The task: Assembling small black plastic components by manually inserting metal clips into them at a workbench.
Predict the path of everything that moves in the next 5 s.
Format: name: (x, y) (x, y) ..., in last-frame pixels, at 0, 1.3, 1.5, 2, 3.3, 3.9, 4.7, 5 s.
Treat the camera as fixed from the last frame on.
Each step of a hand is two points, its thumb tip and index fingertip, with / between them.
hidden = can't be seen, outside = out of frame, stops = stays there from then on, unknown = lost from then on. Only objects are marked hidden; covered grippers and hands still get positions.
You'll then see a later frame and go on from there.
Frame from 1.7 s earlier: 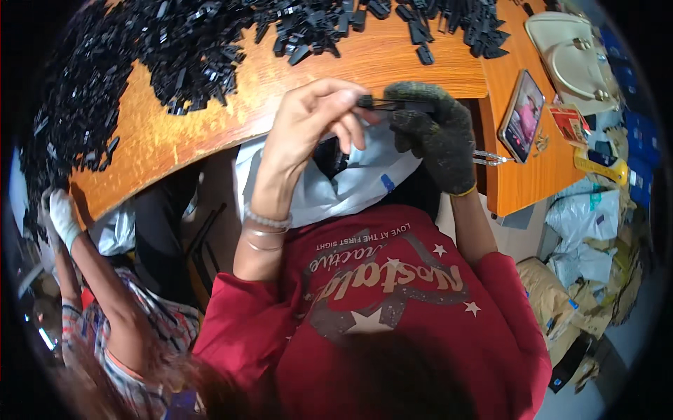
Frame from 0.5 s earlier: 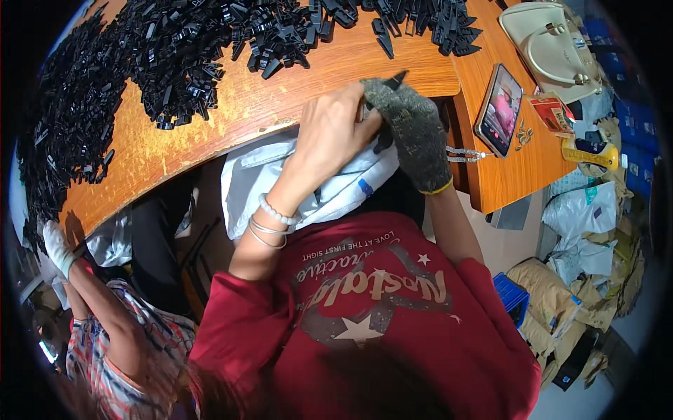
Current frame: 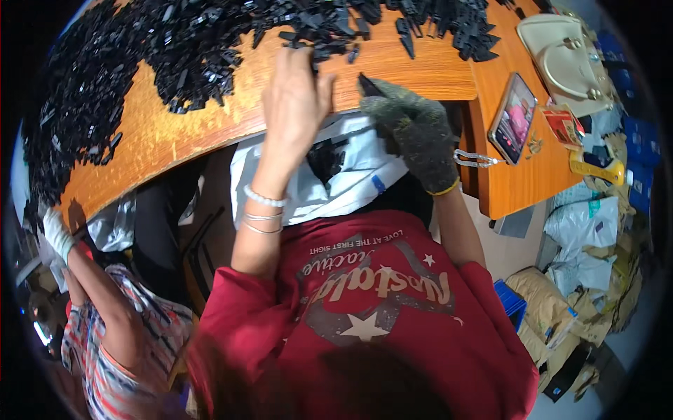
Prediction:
pointed black plastic piece with wire loop: (370, 87) (382, 93) (382, 93) hidden hidden hidden hidden hidden
pointed black plastic piece with wire loop: (406, 39) (406, 39) (406, 39) (406, 39) (406, 39) (410, 39) (422, 65) (414, 70)
small black plastic clip: (352, 52) (352, 52) (352, 52) (352, 52) (352, 52) hidden hidden (372, 68)
left hand: (329, 76)/(310, 50) (357, 98)/(358, 87) (356, 96)/(358, 86) (353, 105)/(357, 91) (385, 99)/(373, 94) (403, 61)/(392, 63) (374, 57)/(355, 56) (364, 69)/(368, 57)
right hand: (379, 126)/(365, 92) (392, 105)/(389, 82) (393, 105)/(392, 87) (382, 114)/(370, 102) (387, 143)/(390, 108) (436, 99)/(444, 78) (423, 90)/(418, 70) (421, 95)/(412, 76)

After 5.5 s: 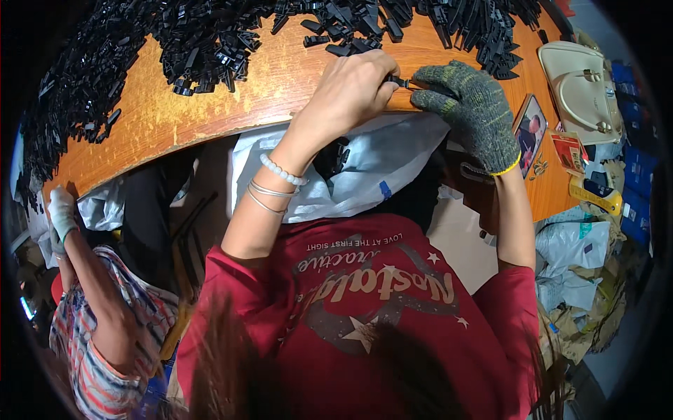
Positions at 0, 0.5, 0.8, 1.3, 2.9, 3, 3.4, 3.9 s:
pointed black plastic piece with wire loop: (421, 85) (410, 84) (410, 89) (410, 98) hidden hidden hidden hidden
left hand: (395, 84)/(390, 73) (393, 91)/(391, 81) (395, 99)/(390, 88) (383, 96)/(381, 86) (398, 90)/(399, 80) (370, 77)/(371, 64) (349, 72)/(333, 58) (314, 66)/(315, 56)
right hand: (434, 106)/(421, 90) (425, 96)/(418, 75) (412, 100)/(409, 90) (414, 120)/(416, 98) (421, 91)/(413, 64) (422, 95)/(419, 63) (436, 94)/(432, 68) (431, 100)/(428, 75)

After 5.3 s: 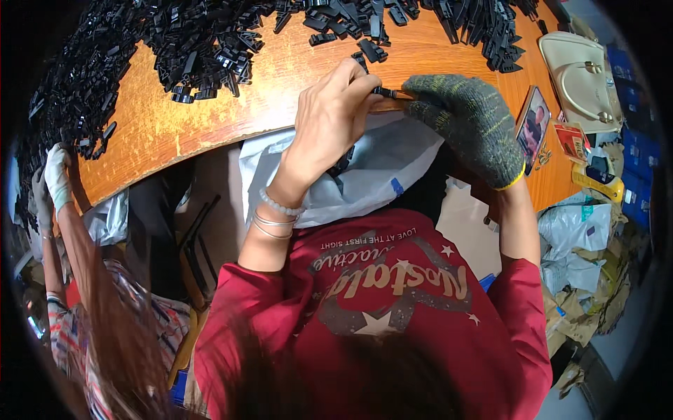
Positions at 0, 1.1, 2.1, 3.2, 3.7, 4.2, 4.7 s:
pointed black plastic piece with wire loop: hidden hidden hidden (445, 60) (428, 92) (404, 88) (420, 94)
small black plastic clip: hidden hidden hidden (360, 67) (370, 79) (381, 85) (385, 88)
left hand: (372, 94)/(375, 84) (369, 101)/(372, 89) (374, 41)/(374, 33) (355, 71)/(364, 58) (366, 83)/(367, 71) (376, 92)/(377, 77) (372, 97)/(370, 84)
right hand: (424, 108)/(418, 84) (391, 107)/(390, 87) (398, 165)/(383, 146) (428, 80)/(422, 59) (417, 108)/(420, 82) (412, 102)/(411, 78) (392, 98)/(393, 87)

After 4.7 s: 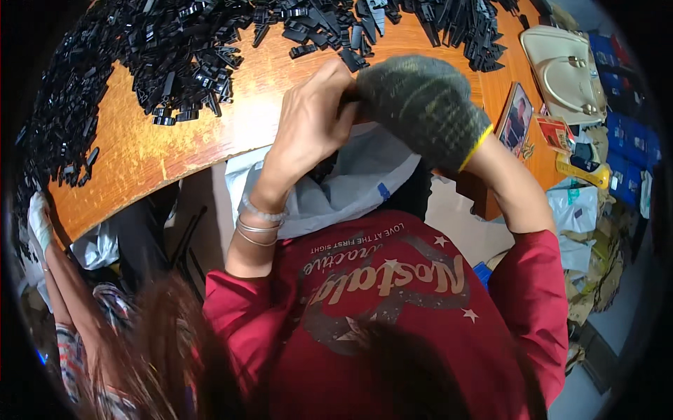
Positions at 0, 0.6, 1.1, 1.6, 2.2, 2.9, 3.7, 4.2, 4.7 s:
pointed black plastic piece with wire loop: (403, 101) (421, 109) (391, 130) hidden hidden hidden hidden hidden hidden
small black plastic clip: (367, 97) (374, 103) (359, 132) hidden hidden hidden hidden hidden hidden
pointed black plastic piece with wire loop: hidden hidden hidden hidden (403, 68) (419, 86) (418, 96) (399, 98) hidden
left hand: (355, 105)/(352, 93) (353, 91)/(374, 97) (370, 87)/(355, 92) (380, 13)/(357, 17) (373, 88)/(376, 82) (351, 71)/(339, 71) (374, 91)/(361, 81) (367, 98)/(361, 87) (360, 106)/(360, 94)
right hand: (375, 106)/(375, 95) (416, 123)/(409, 92) (388, 148)/(378, 121) (419, 119)/(404, 113) (418, 74)/(406, 55) (415, 97)/(411, 79) (421, 108)/(411, 94) (409, 111)/(401, 87) (395, 129)/(373, 84)

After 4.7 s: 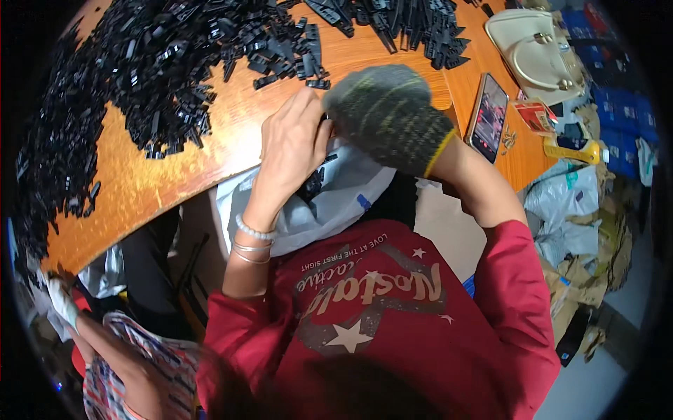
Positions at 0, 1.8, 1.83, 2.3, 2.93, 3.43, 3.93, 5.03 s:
left hand: (328, 123)/(325, 111) (343, 25)/(345, 19) (345, 25)/(348, 20) (360, 78)/(361, 62) (322, 15)/outside (351, 29)/(368, 13) (372, 50)/(374, 37) (319, 109)/(319, 104)
right hand: (359, 140)/(331, 101) (377, 176)/(363, 159) (377, 174)/(364, 158) (383, 110)/(374, 86) (379, 103)/(369, 82) (386, 98)/(369, 81) (379, 115)/(374, 90) (386, 115)/(375, 101)

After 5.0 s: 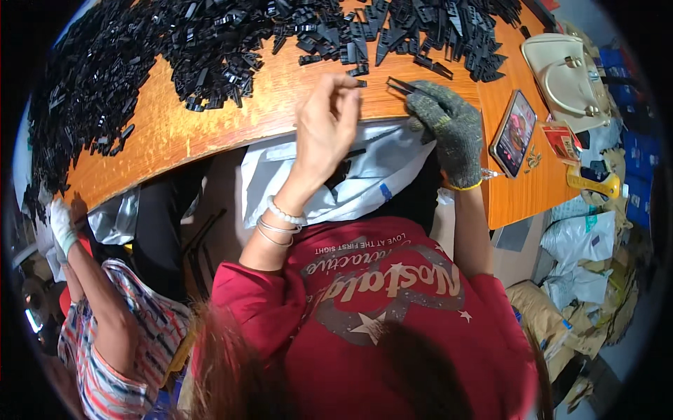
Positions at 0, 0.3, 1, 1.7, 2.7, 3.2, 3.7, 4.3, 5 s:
pointed black plastic piece with wire loop: (408, 88) (414, 91) (404, 89) (395, 95) (394, 122) (394, 135) (372, 152) hidden hidden
small black plastic clip: hidden hidden (360, 99) (366, 90) (354, 90) (360, 135) hidden hidden hidden
pointed black plastic piece with wire loop: (384, 45) (384, 45) (384, 45) (384, 45) (384, 45) (384, 45) (384, 45) (374, 48) (415, 99)
left hand: (356, 93)/(356, 89) (361, 85)/(352, 78) (356, 103)/(353, 94) (364, 95)/(361, 85) (353, 95)/(352, 87) (350, 126)/(361, 116) (357, 127)/(339, 133) (370, 68)/(355, 69) (364, 86)/(353, 74)
right hand: (417, 110)/(409, 96) (415, 112)/(407, 93) (417, 112)/(404, 95) (404, 116)/(388, 97) (366, 106)/(365, 87) (388, 146)/(385, 121) (383, 174)/(373, 148) (413, 121)/(401, 106) (411, 118)/(399, 103)

